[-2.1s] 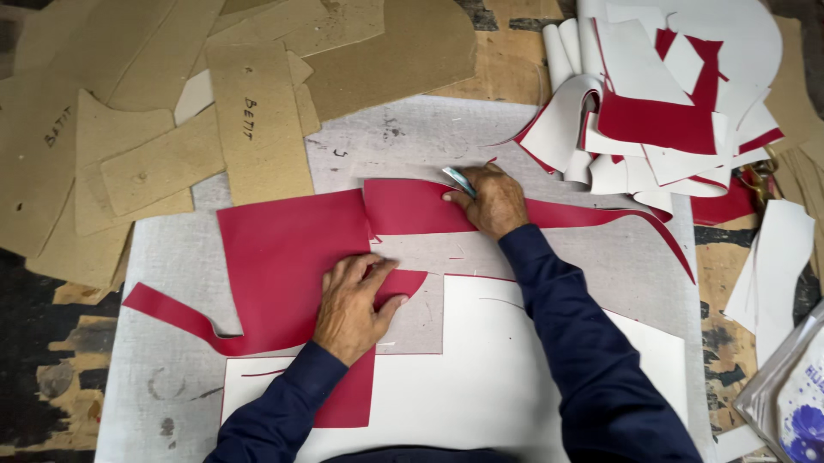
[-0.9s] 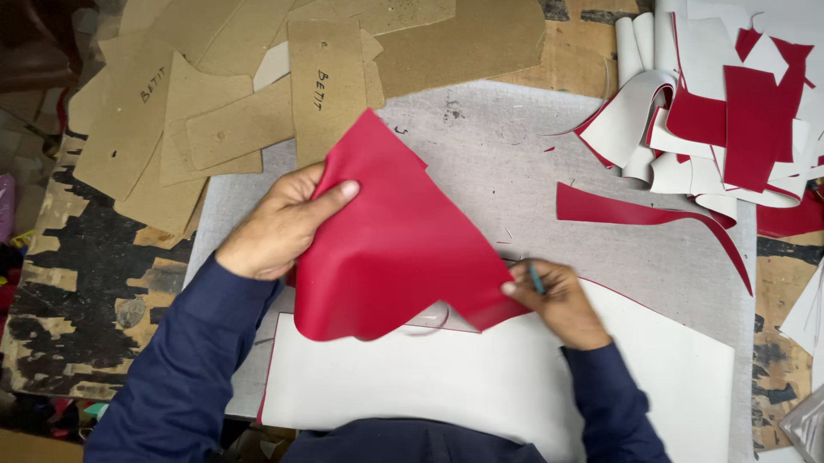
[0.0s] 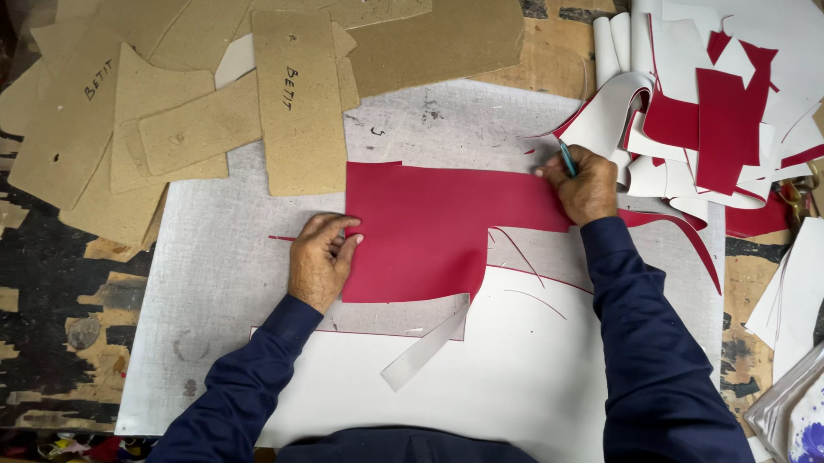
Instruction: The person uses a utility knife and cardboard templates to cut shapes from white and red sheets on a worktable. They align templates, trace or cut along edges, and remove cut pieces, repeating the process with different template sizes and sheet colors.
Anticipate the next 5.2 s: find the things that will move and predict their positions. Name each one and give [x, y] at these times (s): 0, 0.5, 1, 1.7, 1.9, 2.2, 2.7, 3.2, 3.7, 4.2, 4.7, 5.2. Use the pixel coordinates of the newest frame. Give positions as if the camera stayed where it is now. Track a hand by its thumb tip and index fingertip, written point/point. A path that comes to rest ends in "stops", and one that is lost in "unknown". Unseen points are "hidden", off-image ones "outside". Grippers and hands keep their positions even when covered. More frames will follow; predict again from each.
teal utility knife: [566, 159] [500, 288] [604, 176] [528, 259] [527, 258] [556, 250] [420, 206] [434, 212] [540, 200] [416, 163] [521, 189] [513, 206]
large red sheet piece: [431, 229] [420, 223] [428, 211] [442, 168] stops
narrow white-backed strip: [422, 350] [456, 337] [465, 326] stops
left hand: [360, 237]/[358, 221] [358, 214]/[352, 193] [373, 188]/[373, 173] [384, 257]/[381, 204] [383, 259]/[378, 197] [378, 259]/[377, 190] [369, 242]/[372, 138] [368, 245]/[371, 142] [371, 218]/[375, 119] [379, 208]/[385, 105] [378, 212]/[381, 111] [462, 223]/[469, 188]
right hand: [542, 160]/[552, 156] [480, 300]/[497, 259] [572, 174]/[578, 173] [500, 264]/[484, 255] [502, 259]/[484, 252] [537, 255]/[524, 244] [396, 207]/[381, 197] [415, 218]/[396, 203] [534, 206]/[522, 189] [397, 170]/[380, 154] [507, 194]/[486, 176] [507, 214]/[517, 197]

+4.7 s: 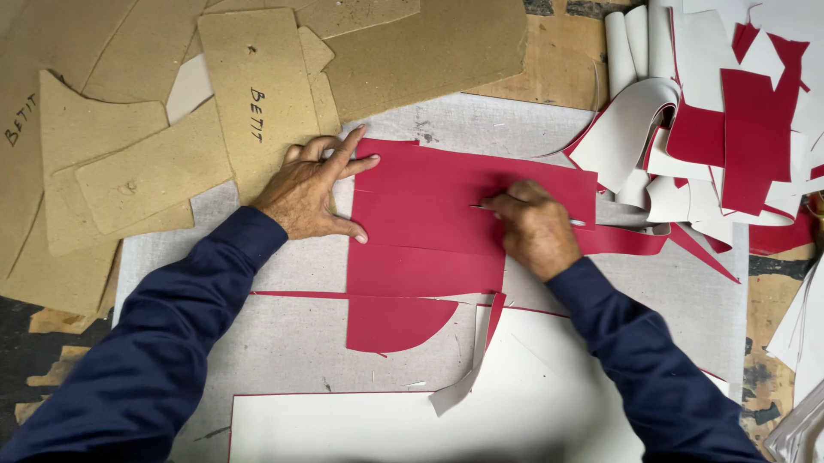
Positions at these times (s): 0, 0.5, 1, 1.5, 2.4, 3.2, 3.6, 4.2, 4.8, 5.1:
teal utility knife: [528, 215] [519, 230] [517, 265] [460, 270] [778, 293] [601, 204] [575, 239] [526, 266] [605, 263] [541, 267]
large red sheet piece: [444, 206] [444, 206] [444, 206] [444, 206] [444, 206] [478, 179] [437, 232] [432, 226] stops
red rectangular cutout: hidden [377, 219] [377, 219] [413, 158] [699, 272] [714, 153] stops
red rectangular cutout: [425, 271] [425, 271] [425, 271] [408, 284] [760, 246] [672, 189] stops
left hand: [368, 244]/[366, 131] [464, 257]/[470, 215] [475, 250]/[484, 207] [418, 178]/[391, 160] [434, 244]/[416, 190] [387, 153]/[370, 142] [328, 211]/[314, 209] [329, 211]/[312, 204] [326, 211]/[310, 207] [364, 217]/[357, 207]
right hand: [512, 219]/[488, 201] [512, 240]/[522, 221] [520, 269]/[517, 240] [431, 296]/[444, 246] [698, 260]/[740, 254] [565, 202]/[586, 212] [547, 252]/[565, 227] [503, 264]/[478, 246] [590, 264]/[579, 255] [533, 273]/[540, 256]

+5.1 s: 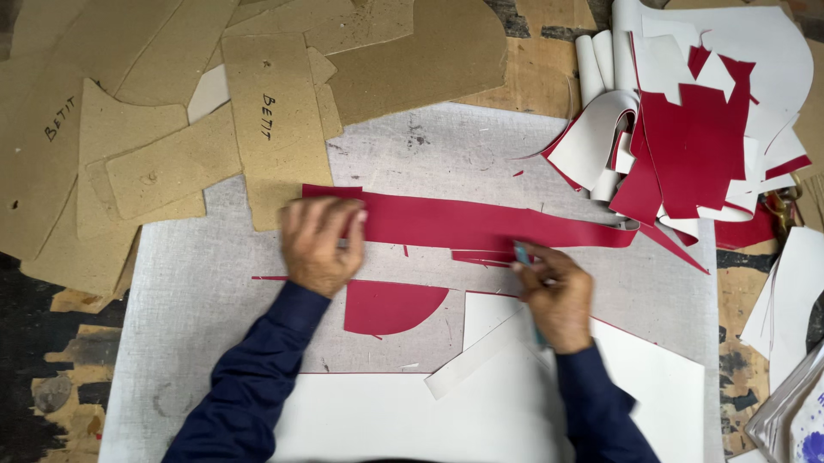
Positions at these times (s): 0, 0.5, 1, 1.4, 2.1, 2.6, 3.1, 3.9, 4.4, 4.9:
teal utility knife: [524, 260] [455, 242] [510, 242] [588, 248] [588, 267] [521, 353] [593, 375] [689, 405] [640, 376] [591, 346]
large red sheet piece: [422, 221] [422, 221] [356, 214] [376, 212] [705, 111] stops
long curved red offcut: [608, 235] [608, 235] [608, 235] [672, 240] [654, 242] [582, 330] outside hidden hidden hidden
quarter-round red offcut: [390, 306] [390, 306] [390, 306] [390, 306] [390, 306] [432, 328] hidden hidden hidden hidden
small red rectangle: hidden hidden [487, 234] [566, 232] stops
large white sheet with red underside: [483, 405] [483, 405] [483, 405] [483, 405] [483, 405] [483, 405] [483, 405] [486, 439] [462, 424] [400, 386]
left hand: [362, 210]/[355, 201] [443, 227]/[444, 207] [426, 186]/[414, 184] [443, 176]/[428, 168] [452, 277]/[453, 216] [411, 340]/[409, 327] [327, 390]/[307, 345] [277, 394]/[228, 375] [232, 371]/[206, 371] [186, 339]/[142, 342]
right hand: [517, 265]/[523, 250] [454, 242]/[456, 224] [481, 270]/[504, 231] [575, 254]/[586, 236] [571, 262]/[587, 260] [503, 344]/[505, 330] outside [674, 384]/[688, 405] [709, 442]/[722, 454] [583, 325]/[602, 332]

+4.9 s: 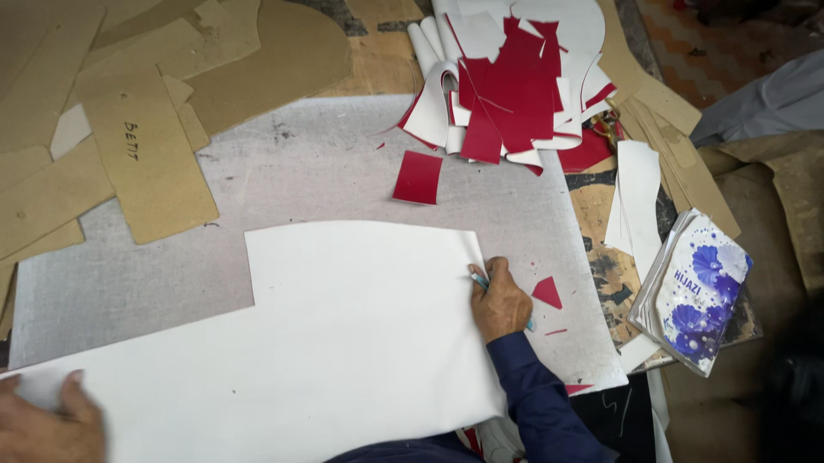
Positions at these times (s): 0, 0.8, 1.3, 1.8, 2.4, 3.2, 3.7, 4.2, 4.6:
teal utility knife: [482, 282] [510, 293] stops
small red rectangle: [417, 177] [417, 177] [417, 177] [417, 177] [417, 177] [495, 158] [595, 365] stops
large white sheet with red underside: [303, 354] [356, 296] stops
pile of red and white cut pieces: [509, 84] [509, 84] [513, 65] [427, 62] [382, 90] stops
narrow rectangular cardboard template: hidden [669, 103] [669, 103] [669, 103] [669, 103] [669, 103] [669, 103] [669, 105] [712, 135]
left hand: [82, 367]/[32, 378] [352, 344]/[338, 314] [356, 349]/[341, 318] [362, 342]/[342, 311] [354, 339]/[339, 308] [345, 338]/[324, 308] [340, 331]/[313, 305] [338, 323]/[314, 301] [342, 332]/[316, 307]
right hand: [474, 268]/[492, 269] [471, 148]/[483, 80] [523, 107]/[524, 71] [384, 108]/[385, 76] [441, 173]/[476, 150] [492, 156]/[492, 144] [634, 120]/[649, 92] [667, 100]/[695, 87] [712, 187]/[724, 191]

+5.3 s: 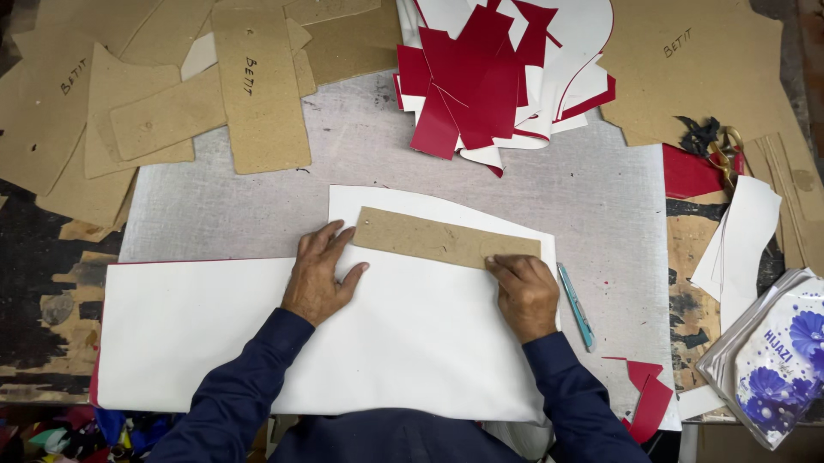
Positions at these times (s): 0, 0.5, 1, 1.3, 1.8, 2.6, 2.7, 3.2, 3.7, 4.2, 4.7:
teal utility knife: [575, 306] [575, 306] [575, 306] [575, 306] [575, 306] [575, 306] [575, 306] [581, 292] [586, 283] [355, 200] [561, 235]
narrow rectangular cardboard template: [445, 242] [425, 235] [424, 235] [422, 234] [421, 234] [421, 232] [421, 231] stops
left hand: [363, 269]/[349, 228] [343, 255]/[346, 237] [331, 253]/[336, 238] [329, 252]/[334, 239] [330, 251]/[335, 239] [332, 251]/[338, 238] [342, 254]/[348, 240] [401, 265]/[418, 247] [399, 268]/[418, 249] [393, 266]/[400, 262] [389, 264]/[404, 252]
right hand: [498, 270]/[493, 263] [497, 267]/[507, 248] [500, 268]/[507, 251] [500, 268]/[506, 252] [501, 266]/[506, 253] [522, 263]/[528, 252] [561, 271]/[574, 261] [582, 307]/[592, 296] [582, 269]/[585, 253] [365, 206]/[350, 198] [563, 237]/[555, 238]

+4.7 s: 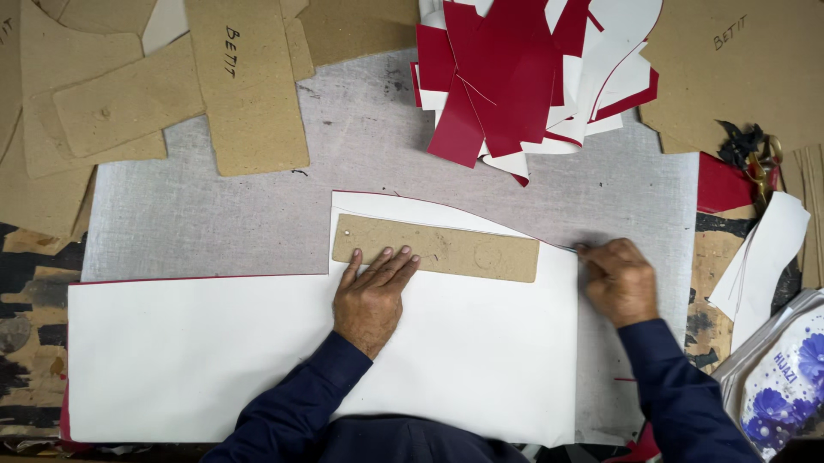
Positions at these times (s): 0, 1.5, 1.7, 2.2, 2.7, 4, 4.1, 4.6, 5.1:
teal utility knife: [586, 252] [539, 319] [392, 319] [460, 299] [671, 351] [667, 304] [661, 303] [638, 336] [640, 359]
left hand: [396, 277]/[413, 264] [331, 257]/[334, 237] [348, 240]/[382, 221] [346, 250]/[399, 234] [404, 269]/[433, 239] [549, 293]/[557, 275] [548, 293]/[556, 274] [549, 293]/[557, 267] [505, 299]/[517, 253]
right hand: [587, 252]/[578, 253] [516, 289]/[532, 273] [435, 294]/[421, 279] [434, 294]/[413, 276] [613, 334]/[614, 317] [570, 279]/[584, 260] [568, 274]/[581, 257] [562, 319]/[571, 301] [566, 330]/[574, 313]

